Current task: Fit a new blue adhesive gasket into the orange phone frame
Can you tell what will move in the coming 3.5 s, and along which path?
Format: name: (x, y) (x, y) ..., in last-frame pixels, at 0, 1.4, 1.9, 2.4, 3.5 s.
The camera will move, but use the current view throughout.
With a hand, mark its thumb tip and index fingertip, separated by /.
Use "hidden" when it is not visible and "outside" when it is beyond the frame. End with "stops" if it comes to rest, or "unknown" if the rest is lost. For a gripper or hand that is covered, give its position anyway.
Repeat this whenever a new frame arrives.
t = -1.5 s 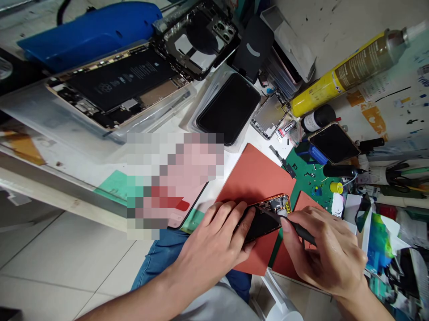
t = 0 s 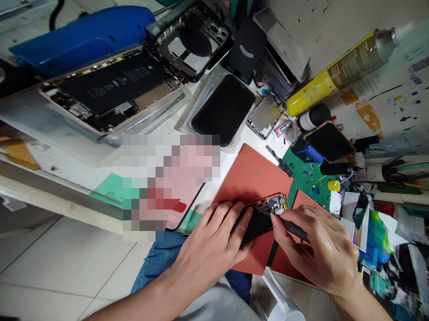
black pry tool: (287, 225) (301, 230) stops
gray precision screwdriver: hidden (344, 240) (292, 259) (284, 259) (286, 261)
right hand: (280, 217)/(278, 224) (346, 238)/(348, 238) (300, 261)/(301, 249) (291, 260)/(294, 248) (290, 263)/(296, 251)

